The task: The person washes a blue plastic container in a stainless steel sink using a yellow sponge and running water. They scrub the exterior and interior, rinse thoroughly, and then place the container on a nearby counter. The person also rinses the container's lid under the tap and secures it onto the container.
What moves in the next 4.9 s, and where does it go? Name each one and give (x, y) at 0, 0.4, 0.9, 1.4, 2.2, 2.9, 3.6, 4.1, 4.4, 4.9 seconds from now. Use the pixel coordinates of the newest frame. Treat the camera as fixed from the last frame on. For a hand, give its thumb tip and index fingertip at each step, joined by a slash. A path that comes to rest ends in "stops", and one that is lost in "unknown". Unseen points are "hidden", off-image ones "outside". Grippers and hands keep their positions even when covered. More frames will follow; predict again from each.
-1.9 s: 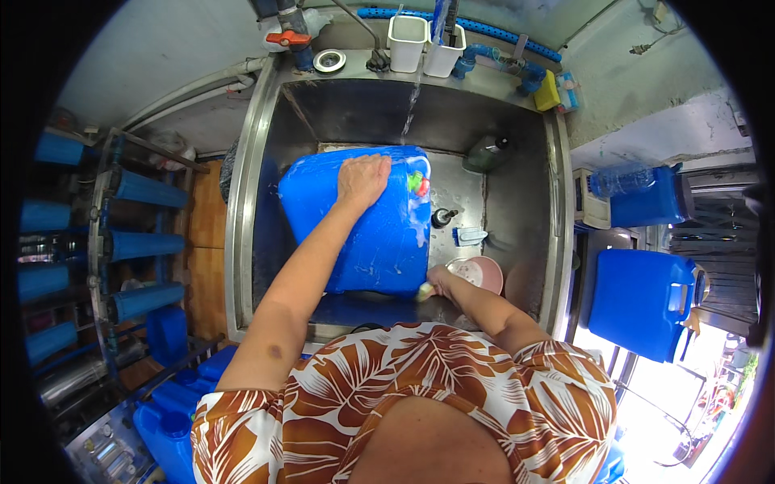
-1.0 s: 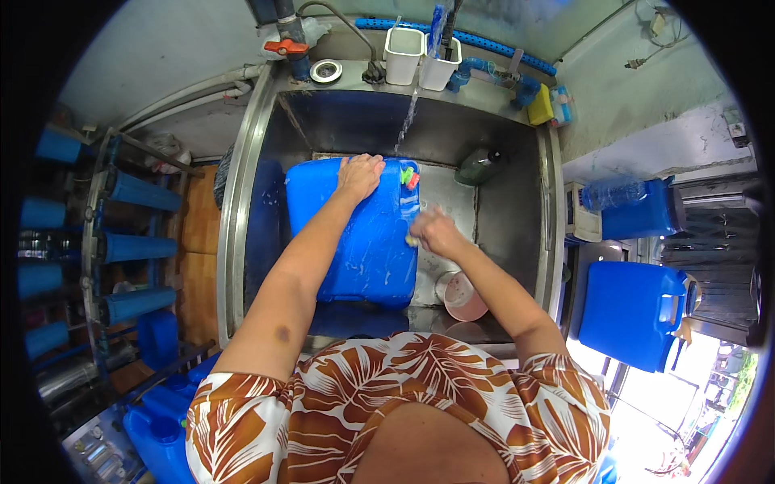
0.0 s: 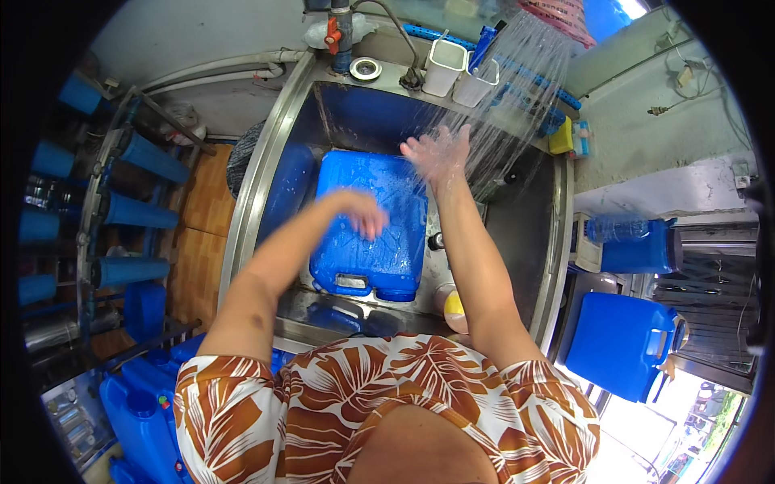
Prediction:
blue plastic water container with spigot: (369, 226) (369, 223) (378, 212) (372, 216) (384, 214) (388, 221) (379, 229) (389, 230) stops
large round blue lid: (396, 292) (393, 291) (433, 238) (435, 215) (437, 172) (446, 135) (429, 150) (437, 177) (435, 172) (440, 161)
left hand: (379, 220)/(375, 226) (360, 301)/(353, 288) (387, 265)/(379, 247) (408, 191)/(392, 179) (384, 192)/(385, 178) (380, 190)/(382, 179) (390, 177)/(388, 163) (414, 131)/(424, 128) (406, 131)/(422, 130) (465, 98)/(482, 101)
right hand: (465, 126)/(439, 128) (443, 114)/(421, 114) (430, 108)/(413, 126) (401, 147)/(419, 122) (413, 152)/(429, 144) (431, 134)/(440, 101) (477, 136)/(440, 115) (436, 164)/(437, 152) (441, 163)/(449, 157) (468, 119)/(460, 113)

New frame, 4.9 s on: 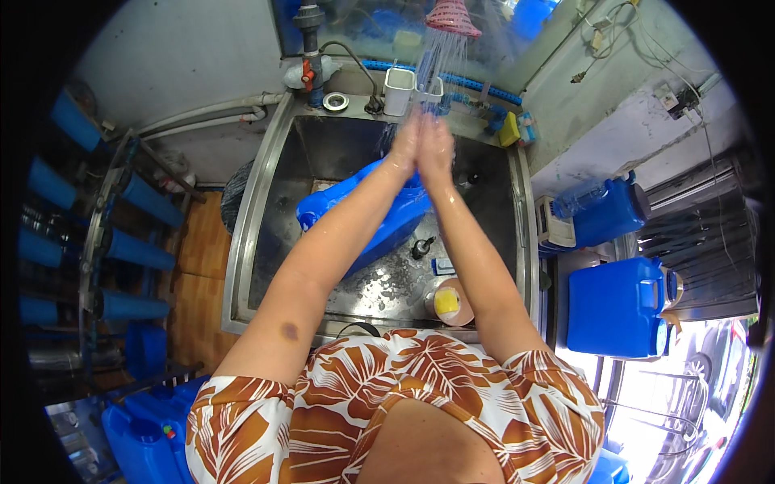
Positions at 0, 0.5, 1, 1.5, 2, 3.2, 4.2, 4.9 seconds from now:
blue plastic water container with spigot: (369, 218) (369, 218) (369, 218) (367, 220) (354, 198) (348, 193) (340, 197) (338, 199)
large round blue lid: (403, 162) (405, 150) (388, 135) (390, 147) (464, 133) (465, 124) stops
small blue screw cap: (305, 219) hidden hidden hidden (386, 237) (401, 198) (401, 175) (396, 120)
left hand: (415, 108)/(430, 109) (403, 110)/(407, 117) (371, 121)/(387, 121) (384, 204)/(368, 203) (367, 174)/(363, 182) (372, 167)/(367, 170) (371, 167)/(340, 164) (394, 210)/(400, 192)
right hand: (418, 122)/(412, 120) (427, 117)/(411, 123) (411, 124)/(402, 121) (429, 170)/(412, 157) (468, 149)/(476, 142) (400, 215)/(397, 202) (408, 182)/(401, 168) (413, 111)/(397, 103)

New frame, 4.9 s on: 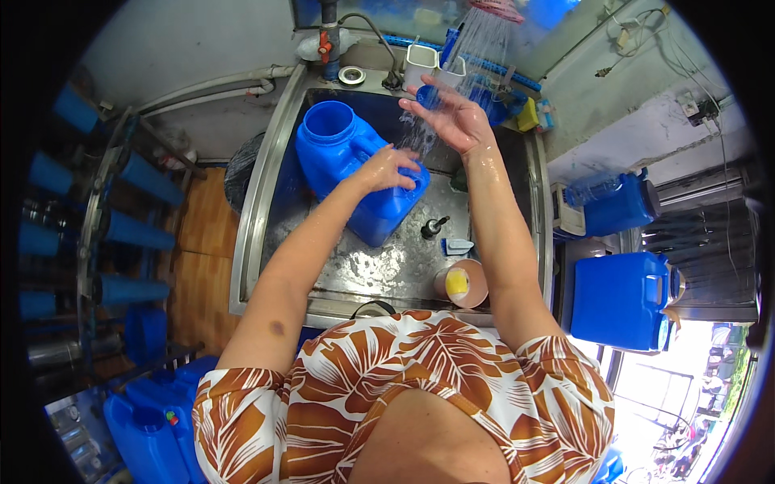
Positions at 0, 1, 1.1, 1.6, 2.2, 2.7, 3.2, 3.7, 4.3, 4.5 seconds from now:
blue plastic water container with spigot: (360, 175) (357, 174) (357, 175) (356, 175) (380, 208) (429, 229) (432, 247) (376, 221) (382, 199) (382, 199)
small blue screw cap: (427, 97) (426, 180) (421, 181) (419, 184) (402, 191) (379, 201) (372, 226) hidden hidden hidden
translucent white inner lid: hidden hidden hidden hidden hidden hidden hidden (425, 198) (429, 117) (437, 115)
left hand: (411, 189)/(417, 170) (384, 140)/(376, 145) (383, 141)/(376, 145) (381, 143)/(378, 143) (388, 212)/(384, 197) (451, 261)/(457, 253) (452, 283)/(454, 278) (377, 221)/(382, 205) (423, 187)/(397, 134) (437, 188)/(423, 131)
right hand: (439, 89)/(422, 80) (425, 192)/(421, 178) (423, 189)/(418, 178) (409, 181)/(421, 200) (430, 187)/(424, 180) (424, 259)/(419, 257) (417, 256)/(412, 252) (440, 200)/(434, 197) (450, 142)/(442, 125) (458, 130)/(464, 113)

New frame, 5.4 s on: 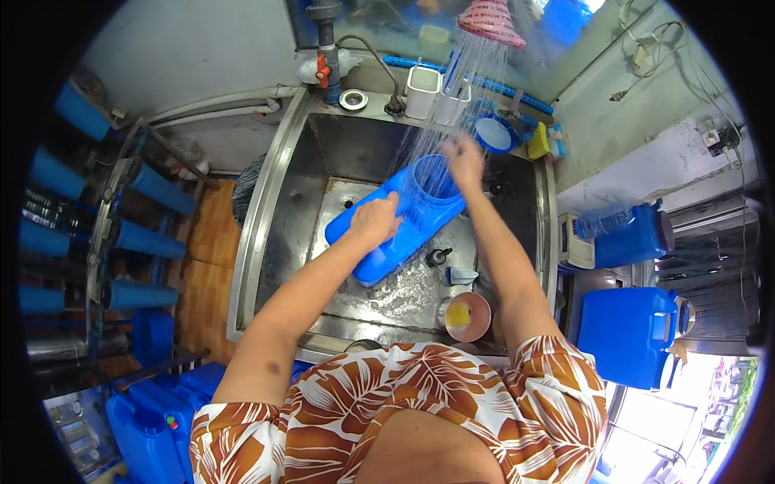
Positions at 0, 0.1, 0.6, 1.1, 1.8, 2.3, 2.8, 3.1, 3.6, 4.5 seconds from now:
blue plastic water container with spigot: (395, 220) (396, 226) (409, 212) (394, 228) (414, 166) (411, 204) (401, 187) (397, 180) (412, 193) (423, 215)
small blue screw cap: hidden hidden (407, 264) (475, 276) hidden hidden hidden hidden hidden (492, 321)
left hand: (401, 221)/(390, 205) (398, 219)/(388, 204) (415, 216)/(416, 206) (322, 236)/(324, 251) (308, 178)/(335, 156) (294, 225)/(325, 223) (290, 237)/(320, 230) (286, 238)/(325, 234) (269, 201)/(303, 197) (373, 115)/(384, 113)
right hand: (443, 146)/(452, 141) (407, 183)/(409, 173) (414, 187)/(447, 161) (439, 238)/(418, 199) (542, 207)/(527, 168) (481, 167)/(476, 155) (484, 167)/(479, 154) (476, 154)/(469, 139) (505, 197)/(507, 189) (455, 276)/(459, 265)

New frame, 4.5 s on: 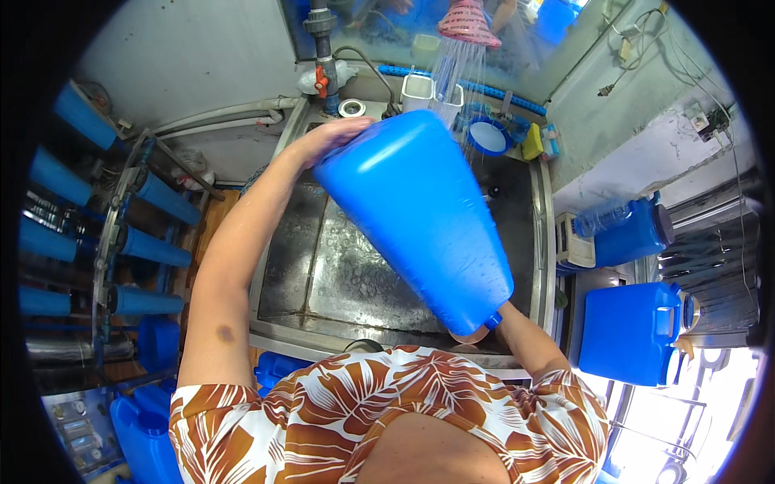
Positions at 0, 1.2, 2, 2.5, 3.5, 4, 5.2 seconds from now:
blue plastic water container with spigot: (421, 218) (418, 215) (425, 199) (433, 197) (401, 187) (410, 227) (386, 229)
small blue screw cap: (492, 319) hidden hidden hidden hidden hidden (439, 257)
left hand: (368, 122)/(379, 120) (397, 98)/(396, 111) (403, 65)/(444, 89) (396, 140)/(376, 119) (302, 233)/(331, 244) (320, 234)/(331, 237) (382, 193)/(404, 201)
right hand: (455, 279)/(459, 268) (457, 274)/(453, 269) (465, 236)/(455, 230) (503, 239)/(499, 230) (439, 134)/(430, 116) (436, 215)/(444, 194) (433, 250)/(451, 265)

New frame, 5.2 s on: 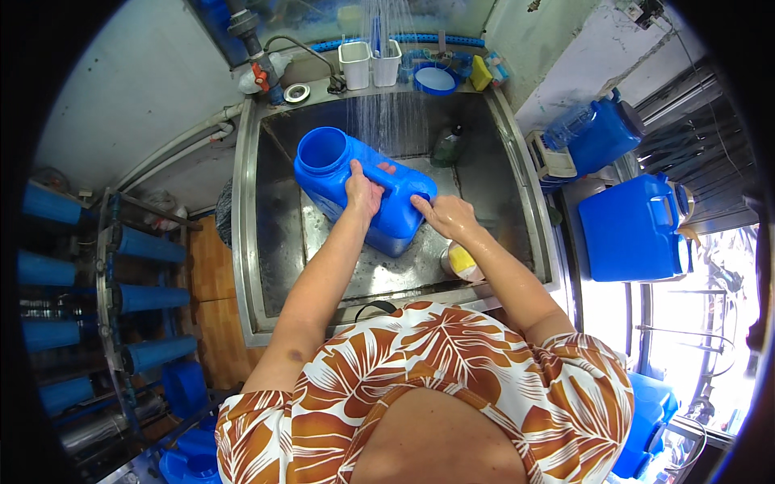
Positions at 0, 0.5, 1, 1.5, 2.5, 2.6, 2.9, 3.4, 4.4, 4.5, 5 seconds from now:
blue plastic water container with spigot: (363, 194) (365, 195) (391, 180) (373, 154) (388, 165) (381, 156) (387, 157) (394, 172) (386, 169) (385, 175) (380, 164)
left hand: (349, 160)/(373, 162) (319, 222)/(308, 228) (294, 226)/(326, 209) (288, 232)/(323, 216) (294, 228)/(321, 209) (290, 227)/(313, 204) (301, 227)/(320, 209) (300, 226)/(322, 209) (241, 208)/(267, 195) (234, 197)/(262, 191) (222, 170)/(246, 174)
right hand: (414, 196)/(437, 207) (368, 181)/(372, 160) (439, 126)/(436, 117) (427, 105)/(424, 94) (438, 116)/(432, 103) (437, 112)/(431, 97) (431, 105)/(425, 93) (442, 113)/(437, 103) (482, 152)/(478, 145) (480, 162)/(477, 155) (465, 182)/(468, 171)

